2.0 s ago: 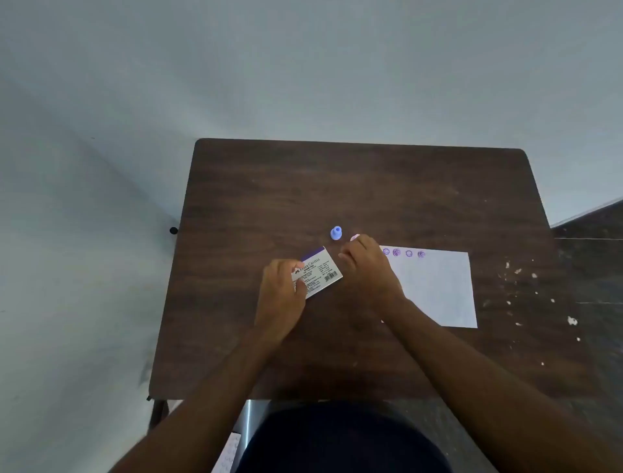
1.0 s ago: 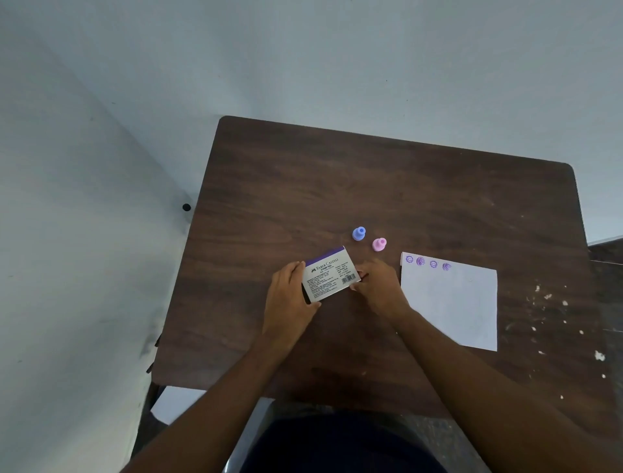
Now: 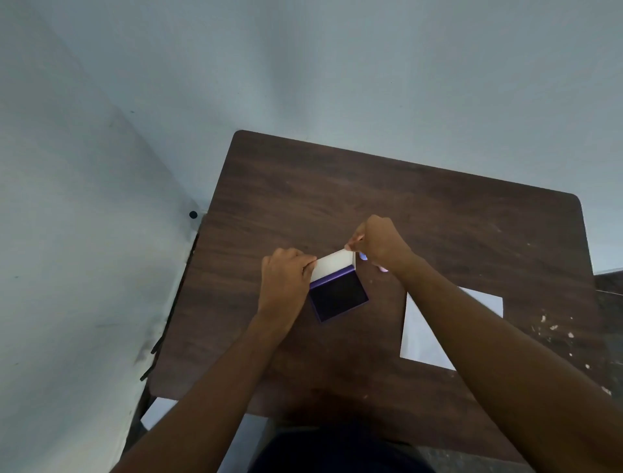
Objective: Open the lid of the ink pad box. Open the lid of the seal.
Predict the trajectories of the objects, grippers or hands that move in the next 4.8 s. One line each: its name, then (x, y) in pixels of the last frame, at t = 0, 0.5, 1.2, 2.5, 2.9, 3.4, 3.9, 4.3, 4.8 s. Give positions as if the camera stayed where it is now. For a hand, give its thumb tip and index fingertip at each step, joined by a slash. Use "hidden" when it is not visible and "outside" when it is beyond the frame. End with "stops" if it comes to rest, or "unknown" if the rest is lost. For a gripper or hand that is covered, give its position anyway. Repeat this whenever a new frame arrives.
ink pad box with white lid: (333, 282) (330, 276) (339, 274) (371, 276) stops
blue seal stamp: (363, 257) (363, 257) (363, 257) (377, 240) (384, 244) (391, 244) (393, 243) (395, 238) (400, 240)
pink seal cap with yellow sticker: hidden hidden hidden (376, 236) (385, 239) (394, 240) (395, 237) (378, 233) (373, 242)
left hand: (309, 260)/(311, 256) (303, 257)/(300, 252) (333, 251)/(332, 250) (369, 243)/(359, 229) (381, 250)/(375, 235) (393, 248)/(388, 232) (394, 245)/(389, 229) (374, 239)/(372, 228) (374, 250)/(369, 239)
right hand: (348, 245)/(352, 244) (345, 239)/(342, 235) (379, 249)/(370, 233) (383, 236)/(383, 238) (391, 242)/(381, 242) (397, 243)/(383, 240) (398, 239)/(386, 238) (407, 238)/(396, 233) (411, 239)/(395, 234)

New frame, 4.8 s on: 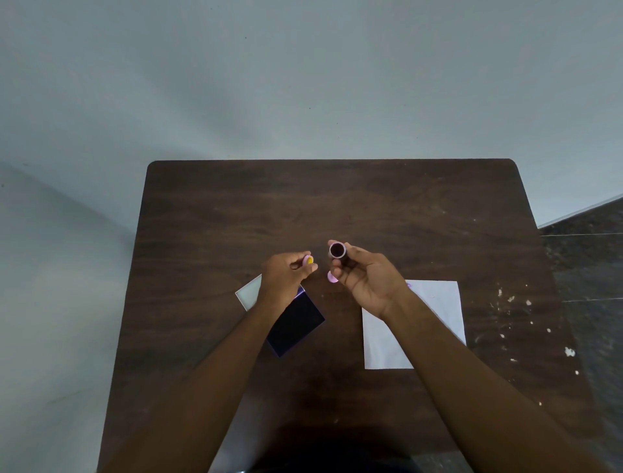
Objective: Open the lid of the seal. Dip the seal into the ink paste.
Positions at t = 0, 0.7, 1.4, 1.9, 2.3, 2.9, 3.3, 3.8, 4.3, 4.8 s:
ink pad box with white lid: (290, 311) (290, 311) (290, 311) (290, 311) (290, 311) (290, 311) (266, 320) (264, 317) (266, 314) (270, 310)
blue seal stamp: (337, 251) (348, 247) (360, 248) (347, 248) (342, 249) (334, 255) (309, 277) (299, 312) (294, 316) (293, 317)
pink seal cap with yellow sticker: (308, 260) (335, 264) (339, 268) (326, 260) (314, 262) stops
left hand: (315, 264)/(309, 253) (313, 256)/(314, 249) (341, 268)/(341, 258) (327, 264)/(329, 257) (317, 267)/(315, 255) (303, 265)/(301, 259) (266, 319)/(261, 311) (300, 344)/(268, 307) stops
right hand: (345, 249)/(330, 246) (354, 245)/(341, 244) (369, 245)/(356, 242) (356, 245)/(342, 243) (351, 247)/(338, 247) (341, 254)/(328, 252) (313, 276)/(304, 274) (297, 313)/(301, 301) (293, 328)/(296, 305) (291, 336)/(290, 307)

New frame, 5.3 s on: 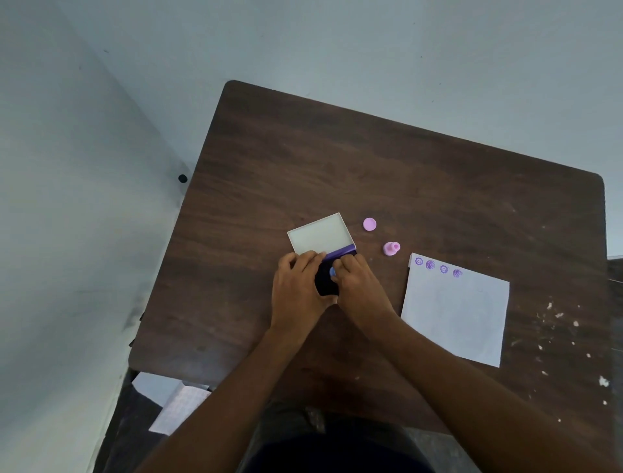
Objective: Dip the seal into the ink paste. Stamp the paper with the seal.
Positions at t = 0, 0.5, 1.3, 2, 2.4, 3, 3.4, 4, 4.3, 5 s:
blue seal stamp: (333, 272) (333, 272) (401, 271) (501, 294) (480, 279) (476, 274) (471, 277) (467, 278) stops
white paper with purple stamp marks: (457, 309) (457, 309) (457, 309) (471, 312) (460, 304) (447, 309) stops
left hand: (339, 293)/(318, 253) (340, 293)/(319, 253) (361, 295)/(355, 265) (450, 298)/(448, 279) (464, 287)/(457, 265) (456, 293)/(451, 267) (459, 285)/(447, 264) (456, 290)/(444, 268) stops
right hand: (330, 287)/(331, 261) (332, 283)/(333, 263) (399, 275)/(383, 262) (512, 295)/(500, 291) (476, 279)/(483, 275) (467, 278)/(480, 274) (462, 281)/(476, 276) (455, 286)/(472, 279) (454, 282)/(471, 276) (458, 278)/(467, 275)

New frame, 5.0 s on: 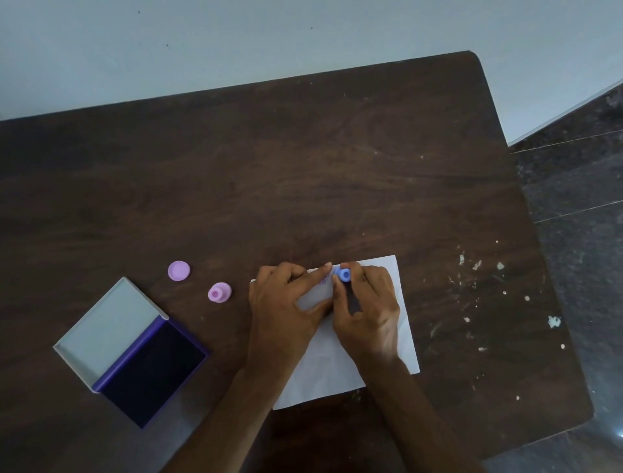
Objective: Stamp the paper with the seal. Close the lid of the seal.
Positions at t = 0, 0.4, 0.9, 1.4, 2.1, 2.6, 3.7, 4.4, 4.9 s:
blue seal stamp: (343, 274) (343, 274) (377, 301) (294, 334) (250, 357) (260, 354) (263, 343) (250, 350) (250, 352)
pink seal cap with yellow sticker: (178, 271) (178, 271) (178, 271) (178, 271) (178, 271) (188, 272) (192, 276) (171, 330) (226, 347)
white paper with purple stamp marks: (331, 332) (332, 332) (337, 331) (345, 324) stops
left hand: (331, 297)/(316, 273) (332, 294)/(318, 267) (342, 295)/(324, 259) (254, 368)/(249, 345) (181, 346)/(180, 335) (183, 269)/(165, 244) (199, 286)/(194, 267) (174, 356)/(186, 312) (219, 368)/(209, 316)
right hand: (333, 283)/(346, 269) (337, 282)/(348, 267) (379, 300)/(370, 286) (306, 332)/(294, 322) (255, 356)/(235, 347) (269, 351)/(251, 340) (268, 342)/(254, 330) (256, 351)/(236, 339) (260, 349)/(240, 333)

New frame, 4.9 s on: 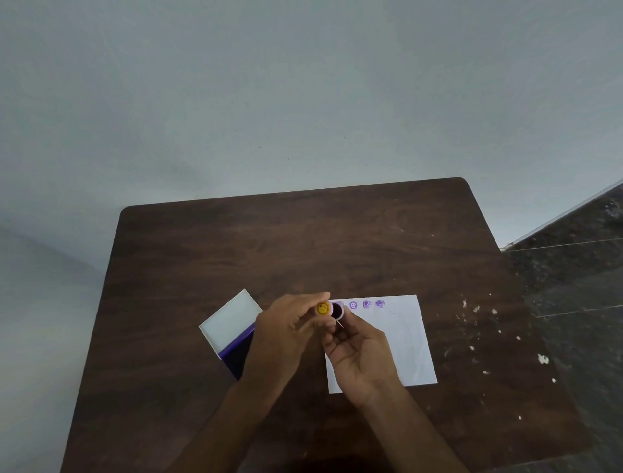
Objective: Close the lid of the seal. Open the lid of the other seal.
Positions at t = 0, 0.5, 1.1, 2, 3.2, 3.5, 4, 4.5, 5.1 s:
blue seal stamp: (337, 311) (338, 312) (327, 314) (290, 285) (285, 296) stops
pink seal cap with yellow sticker: (324, 309) (330, 312) (320, 315) (286, 290) hidden hidden hidden hidden hidden
pink seal stamp: (301, 306) (301, 306) (301, 306) (301, 306) (301, 304) (302, 304) (296, 293) (313, 290) (328, 294)
blue seal cap with yellow sticker: hidden hidden hidden hidden hidden hidden (287, 297) (307, 292) (291, 297)
left hand: (325, 312)/(318, 291) (334, 319)/(324, 297) (325, 311)/(316, 303) (249, 311)/(253, 296) (269, 313)/(268, 301) (271, 310)/(269, 300) (283, 291)/(275, 280) (310, 299)/(293, 278) (293, 300)/(289, 288)
right hand: (341, 312)/(329, 307) (339, 313)/(330, 310) (328, 312)/(319, 311) (282, 289)/(288, 279) (292, 305)/(300, 298) (294, 303)/(302, 301) (293, 294)/(301, 285) (317, 290)/(304, 283) (335, 293)/(326, 288)

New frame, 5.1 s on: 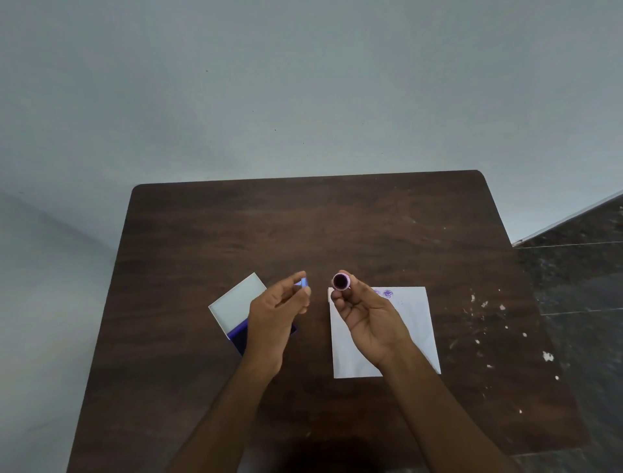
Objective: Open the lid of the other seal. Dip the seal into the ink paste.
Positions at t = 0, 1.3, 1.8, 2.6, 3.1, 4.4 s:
pink seal stamp: (341, 282) (342, 282) (306, 295) (262, 329) stops
blue seal cap with yellow sticker: (303, 283) (296, 301) stops
left hand: (305, 286)/(301, 274) (302, 309)/(288, 298) (284, 339)/(273, 321) (268, 353)/(243, 323) stops
right hand: (348, 281)/(339, 275) (348, 282)/(338, 278) (311, 296)/(306, 289) (266, 334)/(272, 319) (265, 333)/(264, 326) (259, 338)/(263, 319)

